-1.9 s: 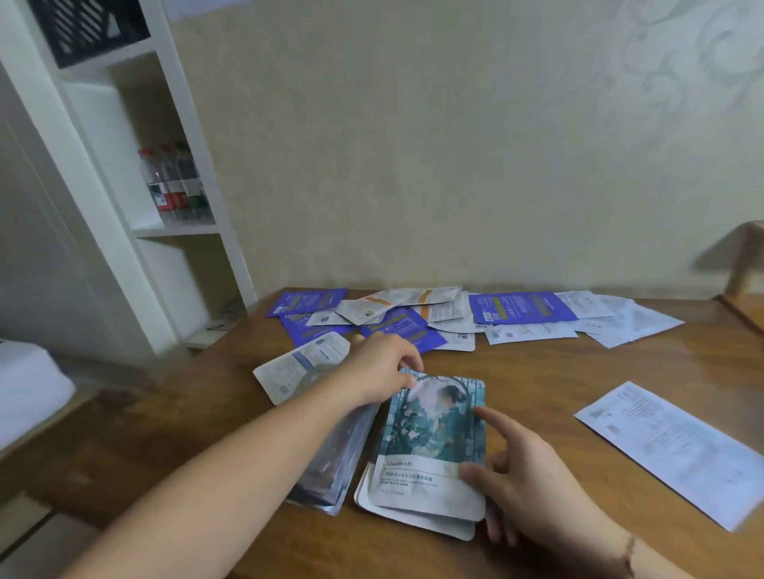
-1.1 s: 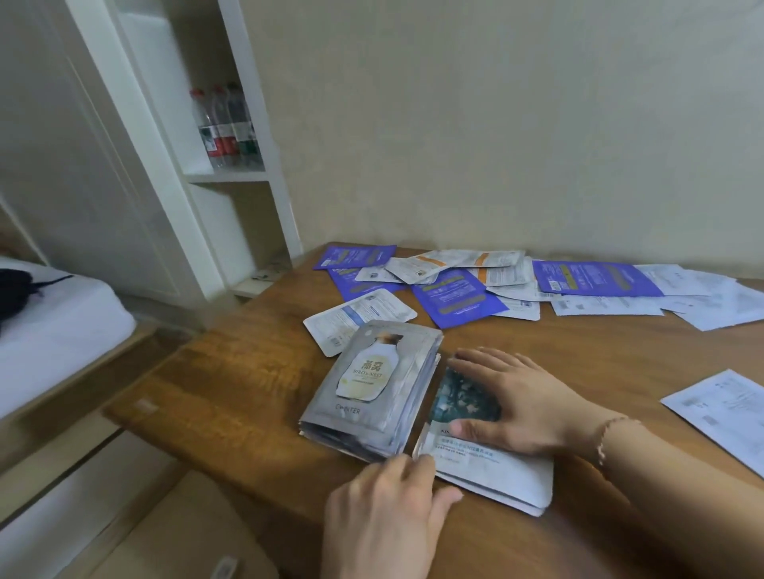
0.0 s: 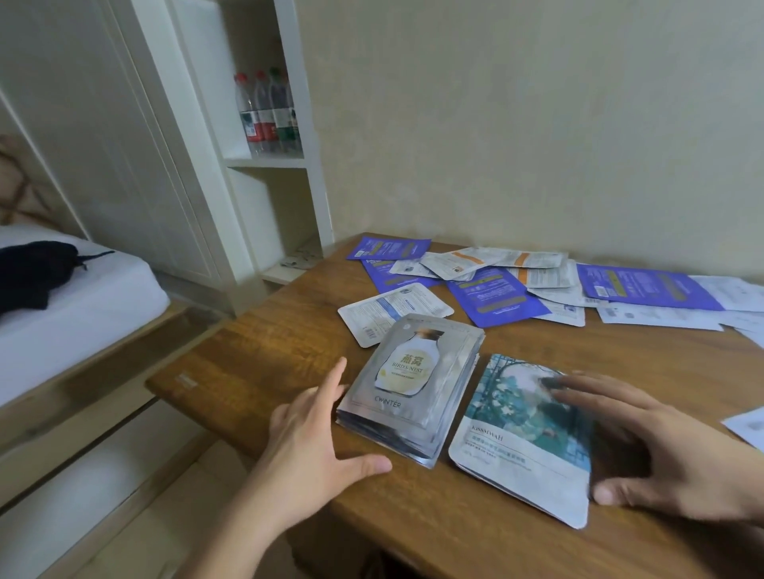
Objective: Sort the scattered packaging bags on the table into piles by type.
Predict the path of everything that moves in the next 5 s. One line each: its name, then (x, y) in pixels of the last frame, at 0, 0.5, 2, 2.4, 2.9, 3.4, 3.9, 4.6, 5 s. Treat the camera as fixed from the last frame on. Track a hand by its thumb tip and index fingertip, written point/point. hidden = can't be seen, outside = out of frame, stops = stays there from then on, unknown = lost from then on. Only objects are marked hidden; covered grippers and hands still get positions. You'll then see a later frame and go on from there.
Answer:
blue illustrated mask packet: (392, 312) (392, 312) (378, 305) (395, 249) (617, 355) (703, 456) (685, 501) (657, 420) (657, 420)
left hand: (393, 454)/(335, 343) (407, 374)/(391, 313) (371, 319)/(364, 308) (389, 260)/(379, 243) (642, 470)/(640, 348) (762, 515)/(665, 427) outside/(667, 577) (507, 296)/(499, 271) (464, 282)/(456, 260)
right hand: (587, 488)/(551, 383) (427, 365)/(419, 306) (488, 328)/(481, 276) (518, 281)/(511, 269) (641, 347)/(606, 330) (728, 390)/(717, 370) (659, 443)/(654, 401) (551, 318)/(542, 291) (523, 307)/(514, 283)

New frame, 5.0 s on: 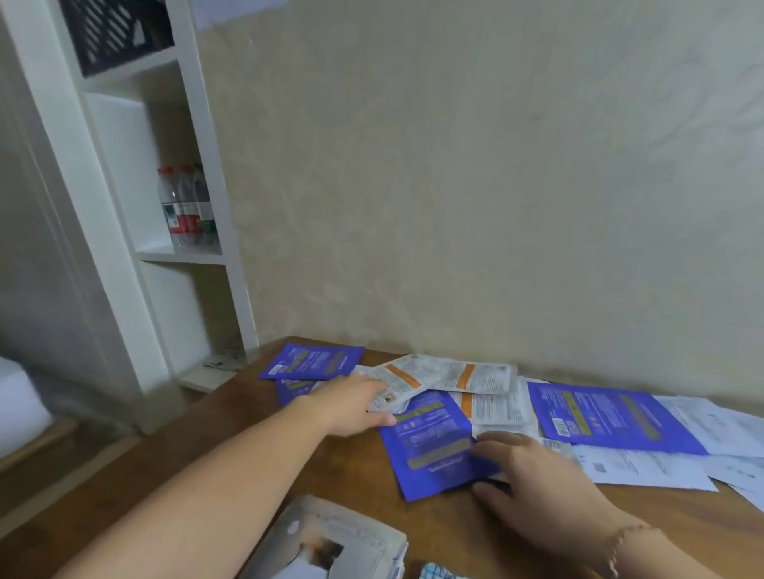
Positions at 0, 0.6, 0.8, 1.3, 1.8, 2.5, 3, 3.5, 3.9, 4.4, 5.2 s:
blue illustrated mask packet: (336, 404) (336, 404) (381, 391) (381, 387) (439, 466) outside outside outside outside stops
orange illustrated mask packet: (394, 380) (435, 442) (470, 455) (511, 468) (569, 542) (569, 542) (569, 542) (569, 542) (569, 542) (535, 487) (394, 489)
orange illustrated mask packet: (466, 376) (466, 376) (466, 376) (466, 376) (466, 376) (466, 376) (466, 376) (466, 376) (466, 376) (466, 376) (450, 376)
purple mask packet: (611, 418) (611, 418) (611, 418) (611, 418) (611, 418) (611, 418) (611, 418) (611, 418) (611, 418) (611, 418) (722, 453)
white mask packet: (639, 467) (639, 467) (639, 467) (639, 467) (639, 467) (639, 467) (639, 467) (639, 467) (639, 467) (639, 467) (693, 513)
left hand: (394, 416)/(387, 381) (404, 448)/(425, 436) (377, 414)/(390, 367) (357, 399)/(353, 393) (420, 363)/(440, 343) outside unknown
right hand: (463, 473)/(452, 430) (446, 454)/(414, 415) (516, 470)/(494, 454) (559, 509)/(498, 443) (494, 432)/(506, 448) outside outside outside outside (705, 541)/(691, 477) (700, 485)/(721, 479)

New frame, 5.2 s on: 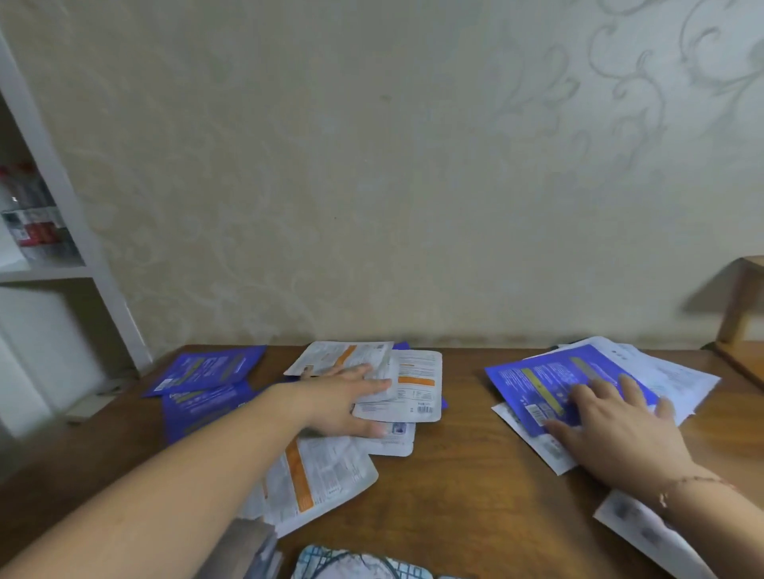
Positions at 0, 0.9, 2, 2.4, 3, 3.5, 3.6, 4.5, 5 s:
blue illustrated mask packet: (388, 438) (407, 440) outside outside outside outside stops
orange illustrated mask packet: (341, 359) (289, 362) (281, 376) (281, 376) (281, 376) (281, 376) (281, 376) (298, 361) (344, 385)
orange illustrated mask packet: (406, 384) (435, 397) (459, 407) stops
orange illustrated mask packet: (364, 384) (315, 388) (294, 390) stops
purple mask packet: hidden (385, 402) (385, 402) (385, 402) (385, 402) (385, 402) (385, 402) (402, 412) (386, 390)
white mask packet: (540, 439) (583, 435) stops
left hand: (385, 432)/(389, 379) (318, 427)/(328, 382) outside outside outside outside outside (293, 378)/(297, 366) (313, 393)/(325, 390)
right hand: (544, 415)/(562, 406) (471, 454)/(485, 470) (556, 566)/(545, 552) outside/(542, 571) outside outside outside/(482, 564) (353, 410)/(373, 401) (350, 384)/(329, 382)

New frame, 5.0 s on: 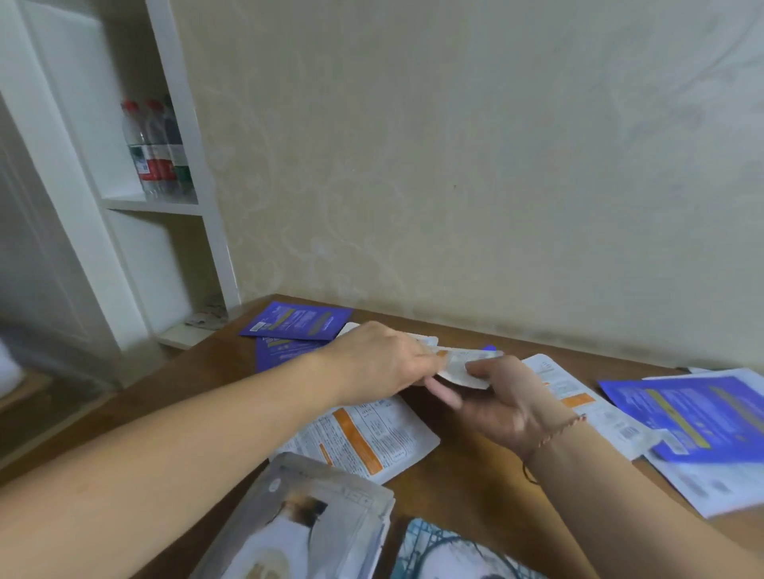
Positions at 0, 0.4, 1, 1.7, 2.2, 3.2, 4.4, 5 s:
orange illustrated mask packet: (364, 438) (364, 438) (364, 438) (364, 438) (364, 438) (376, 405) outside outside
orange illustrated mask packet: (454, 364) (563, 419) outside hidden outside hidden outside hidden
left hand: (424, 366)/(430, 365) (539, 326)/(621, 394) outside unknown
right hand: (458, 365)/(433, 358) (605, 560)/(529, 412) outside outside unknown

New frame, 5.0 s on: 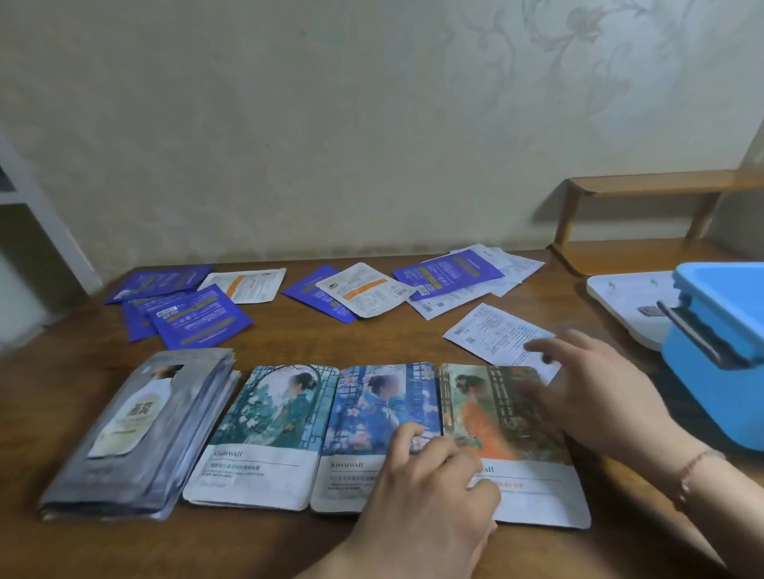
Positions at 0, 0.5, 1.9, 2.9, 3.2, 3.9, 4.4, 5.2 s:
orange illustrated mask packet: (511, 442) (501, 447) (459, 392) (459, 392) (459, 392) hidden hidden hidden
orange illustrated mask packet: (365, 289) (365, 289) (334, 289) (455, 323) (496, 393) (509, 439) (509, 440) hidden
left hand: (486, 543)/(474, 520) (445, 518)/(455, 520) (300, 292)/(356, 310) (423, 307)/(498, 331) (441, 349)/(489, 366) (485, 533)/(462, 498) (476, 528)/(462, 509) (238, 288)/(238, 268)
right hand: (509, 378)/(519, 337) (466, 415)/(456, 376) (374, 288)/(383, 302) (454, 419)/(438, 391) (522, 334)/(522, 295) (518, 396)/(520, 343) (474, 411)/(455, 362) (274, 266)/(281, 273)

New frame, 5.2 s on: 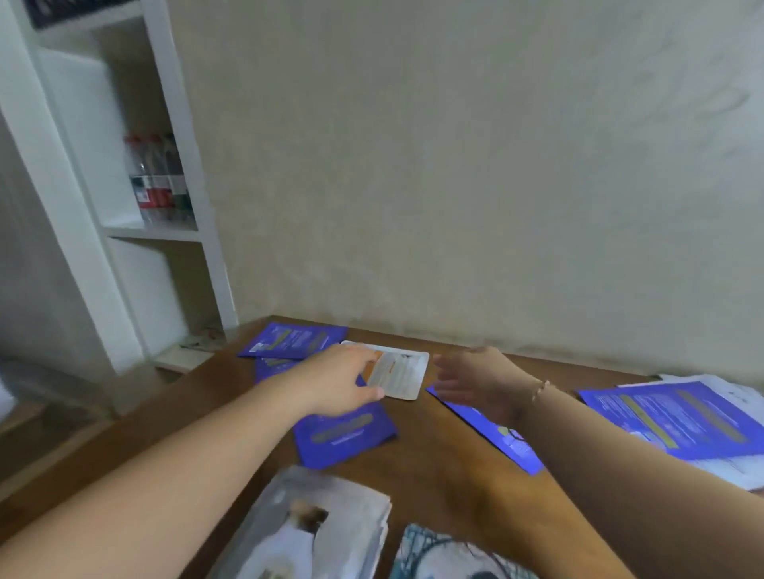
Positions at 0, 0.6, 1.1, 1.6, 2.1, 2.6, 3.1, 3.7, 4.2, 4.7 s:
orange illustrated mask packet: (389, 369) (389, 367) (540, 352) outside outside outside outside outside stops
purple mask packet: (677, 419) (677, 419) (677, 419) (677, 419) (677, 419) (677, 419) (677, 419) (677, 419) (680, 420) outside
left hand: (390, 388)/(389, 357) (395, 402)/(382, 353) (515, 360)/(510, 381) outside outside outside outside outside (720, 463)/(676, 429) (756, 417)/outside
right hand: (434, 365)/(436, 371) (415, 373)/(408, 375) (567, 331)/(556, 333) outside outside unknown

